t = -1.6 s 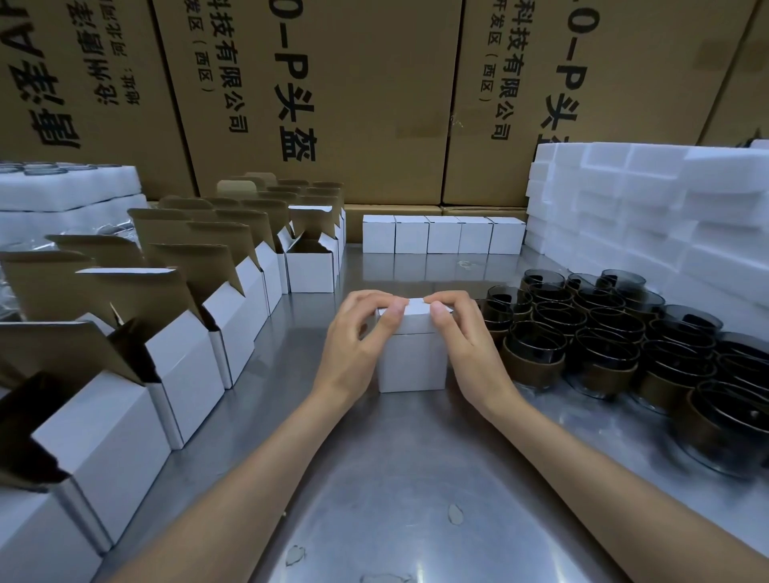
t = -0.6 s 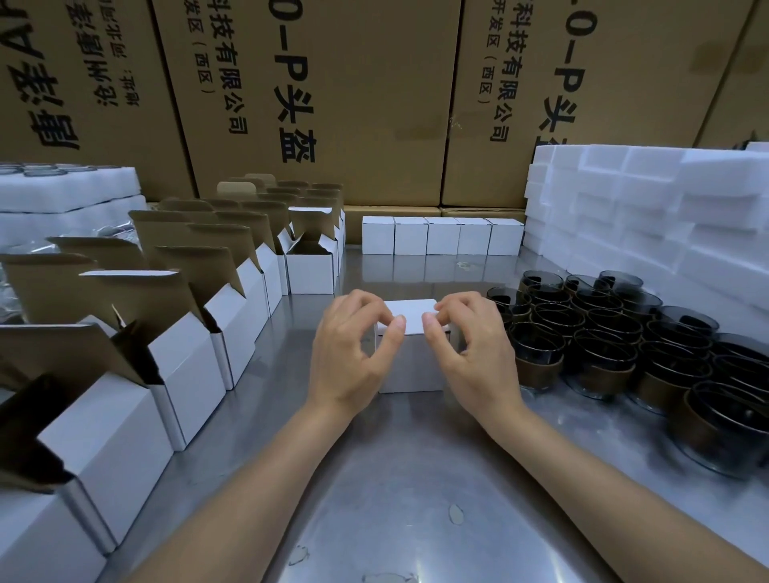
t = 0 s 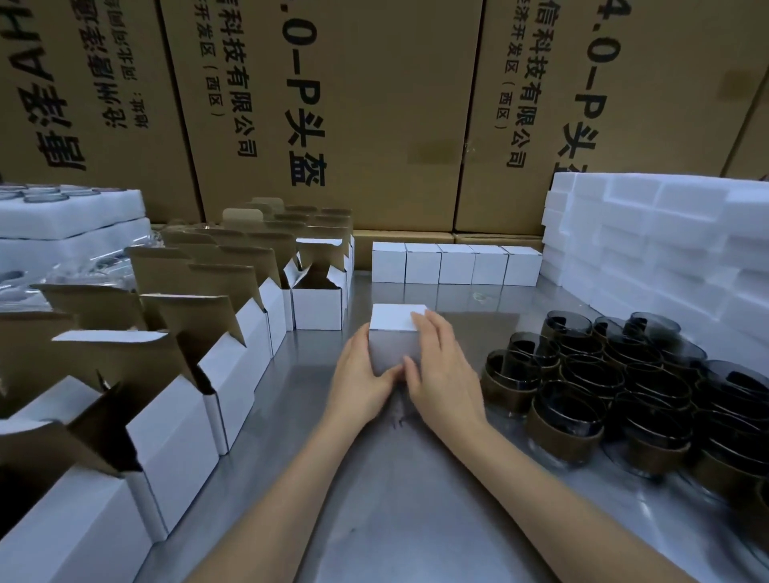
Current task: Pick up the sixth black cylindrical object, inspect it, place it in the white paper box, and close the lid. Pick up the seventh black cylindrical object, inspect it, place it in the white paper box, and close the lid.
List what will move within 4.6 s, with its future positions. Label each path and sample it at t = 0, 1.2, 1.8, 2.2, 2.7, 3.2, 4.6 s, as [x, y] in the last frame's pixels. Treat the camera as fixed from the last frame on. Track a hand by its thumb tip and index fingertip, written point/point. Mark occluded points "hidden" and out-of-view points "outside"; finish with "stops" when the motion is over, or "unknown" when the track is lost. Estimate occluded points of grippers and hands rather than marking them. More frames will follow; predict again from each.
white paper box: [395, 338] [392, 275] stops
black glass cup with brown sleeve: [509, 382] [509, 382] [509, 382] [509, 382] [509, 382] hidden [411, 379]
left hand: [401, 362]/[380, 326] [389, 302]/[364, 274] [388, 302]/[365, 272] [383, 315]/[370, 287] [383, 374]/[387, 371] [396, 399]/[395, 379] [407, 412]/[409, 352]
right hand: [407, 355]/[415, 311] [398, 294]/[405, 283] [396, 294]/[409, 279] [399, 309]/[400, 297] [405, 378]/[402, 374] [460, 388]/[455, 351] [398, 418]/[420, 355]

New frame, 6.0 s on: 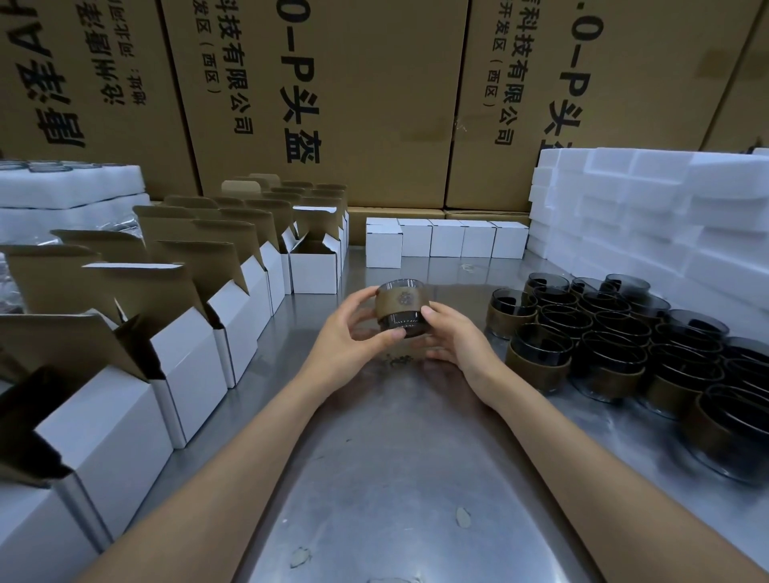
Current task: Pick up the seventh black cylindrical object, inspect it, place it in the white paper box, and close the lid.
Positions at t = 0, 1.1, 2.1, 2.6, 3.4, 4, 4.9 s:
black glass cup with brown sleeve: [402, 308] [405, 303] [412, 304] [403, 296] [407, 330] [404, 332] [394, 352]
white paper box: [315, 266] [315, 266] [315, 266] [315, 266] [315, 266] [315, 266] [352, 280]
left hand: [402, 332]/[386, 286] [415, 333]/[388, 284] [416, 334]/[395, 272] [408, 326]/[375, 273] [396, 365]/[401, 328] [349, 311]/[343, 281] [357, 272]/[366, 241]
right hand: [419, 307]/[405, 308] [424, 287]/[388, 307] [414, 291]/[405, 299] [411, 305]/[406, 296] [397, 357]/[416, 302] [419, 297]/[419, 303] [422, 298]/[409, 314]

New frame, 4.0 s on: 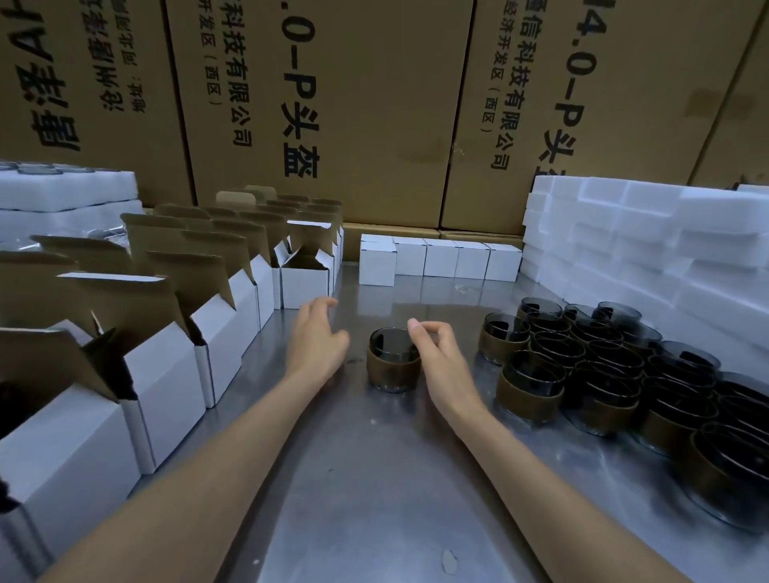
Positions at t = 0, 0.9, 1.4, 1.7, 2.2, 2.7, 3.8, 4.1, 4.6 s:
black glass cup with brown sleeve: [393, 359] [382, 382] [382, 382] [382, 382] [382, 382] [382, 382] [399, 294] [403, 303] [405, 330]
white paper box: [306, 279] [343, 297] [420, 333] [402, 332] [402, 344] [400, 341] [406, 350] [409, 356] [410, 356]
left hand: [338, 330]/[335, 298] [349, 290]/[359, 259] [417, 307]/[433, 298] [391, 306]/[373, 300] [346, 304]/[362, 323] [353, 301]/[355, 288] [409, 359]/[371, 304] [409, 367]/[396, 316] [409, 369]/[398, 321]
right hand: [411, 320]/[410, 325] [414, 320]/[400, 335] [428, 312]/[441, 308] [411, 314]/[435, 311] [458, 321]/[432, 340] [436, 304]/[437, 299] [399, 287]/[397, 290] [405, 296]/[401, 288] [408, 302]/[396, 315]

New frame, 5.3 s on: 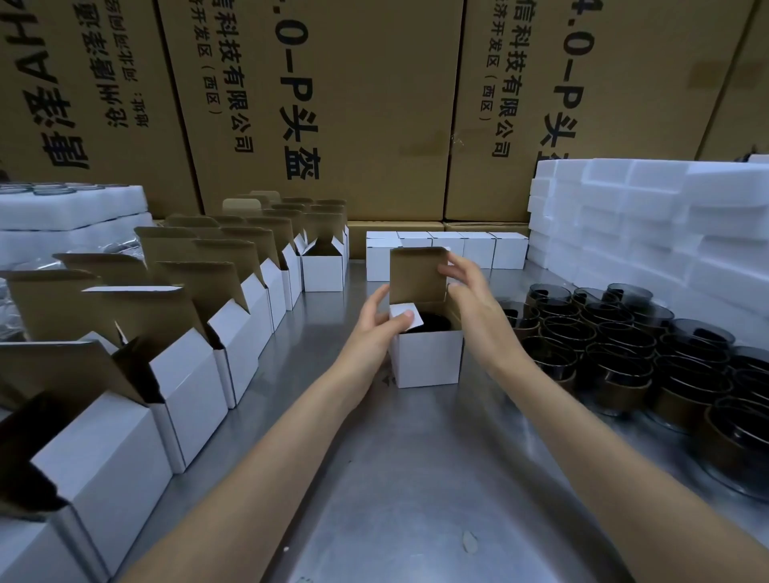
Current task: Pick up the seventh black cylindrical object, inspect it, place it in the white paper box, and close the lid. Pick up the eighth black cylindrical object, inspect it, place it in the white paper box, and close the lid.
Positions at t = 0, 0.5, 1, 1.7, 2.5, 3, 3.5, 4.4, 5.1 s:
white paper box: [427, 345] [427, 346] [424, 347] [422, 347] [424, 300] [430, 264] [417, 260] stops
left hand: [413, 308]/[394, 282] [409, 312]/[405, 295] [415, 308]/[418, 307] [412, 317]/[414, 310] [386, 319]/[376, 296] [377, 292]/[366, 267] [380, 290]/[375, 277] [384, 288]/[373, 269] [392, 341]/[399, 319]
right hand: [451, 280]/[443, 247] [458, 303]/[458, 294] [444, 305]/[433, 308] [450, 316]/[431, 307] [434, 307]/[428, 280] [440, 277]/[435, 251] [423, 264]/[428, 240] [423, 272]/[432, 251] [441, 330]/[450, 310]

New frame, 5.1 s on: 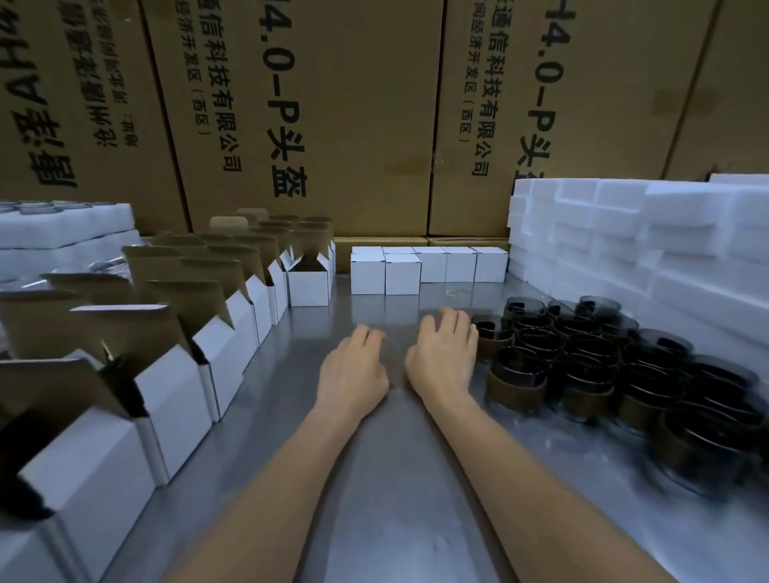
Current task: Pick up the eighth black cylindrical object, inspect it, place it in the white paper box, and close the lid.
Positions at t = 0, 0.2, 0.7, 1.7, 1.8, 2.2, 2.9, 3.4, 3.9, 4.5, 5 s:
black glass cup with brown sleeve: [491, 338] [497, 336] [423, 334] [390, 354] [390, 354] [399, 349] [385, 352] [383, 344] [400, 341] [405, 348] [398, 347]
left hand: [373, 354]/[381, 332] [372, 367]/[381, 346] [374, 377]/[374, 347] [380, 379]/[373, 333] [380, 380]/[373, 332] [397, 372]/[383, 322] [381, 351]/[376, 351] [384, 369]/[369, 324] [402, 385]/[386, 310] [408, 384]/[391, 313] [402, 378]/[381, 318]
right hand: [421, 343]/[430, 323] [430, 352]/[449, 326] [403, 359]/[394, 330] [377, 381]/[400, 332] [378, 381]/[400, 333] [396, 342]/[411, 326] [395, 337]/[388, 338] [397, 355]/[396, 308] [387, 355]/[407, 314] [383, 354]/[407, 344] [410, 336]/[392, 345]

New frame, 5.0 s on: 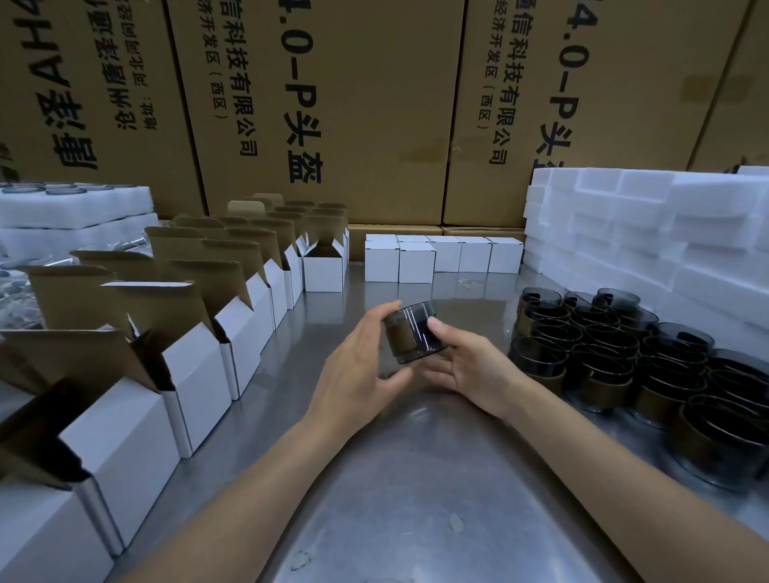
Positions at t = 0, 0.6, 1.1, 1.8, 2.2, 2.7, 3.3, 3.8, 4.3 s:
black glass cup with brown sleeve: [415, 332] [408, 330] [405, 331] [416, 322] [408, 348] [406, 358] stops
left hand: [418, 363]/[399, 303] [397, 362]/[397, 303] [417, 361]/[399, 309] [424, 368]/[390, 293] [400, 390]/[408, 341] [398, 392]/[407, 327] [358, 326]/[349, 305] [353, 288]/[344, 264] [361, 292]/[350, 265]
right hand: [427, 322]/[408, 330] [434, 323]/[403, 333] [415, 333]/[413, 326] [405, 343]/[429, 318] [391, 378]/[415, 319] [388, 385]/[415, 317] [411, 322]/[425, 314] [414, 324]/[419, 319] [413, 324]/[415, 319]

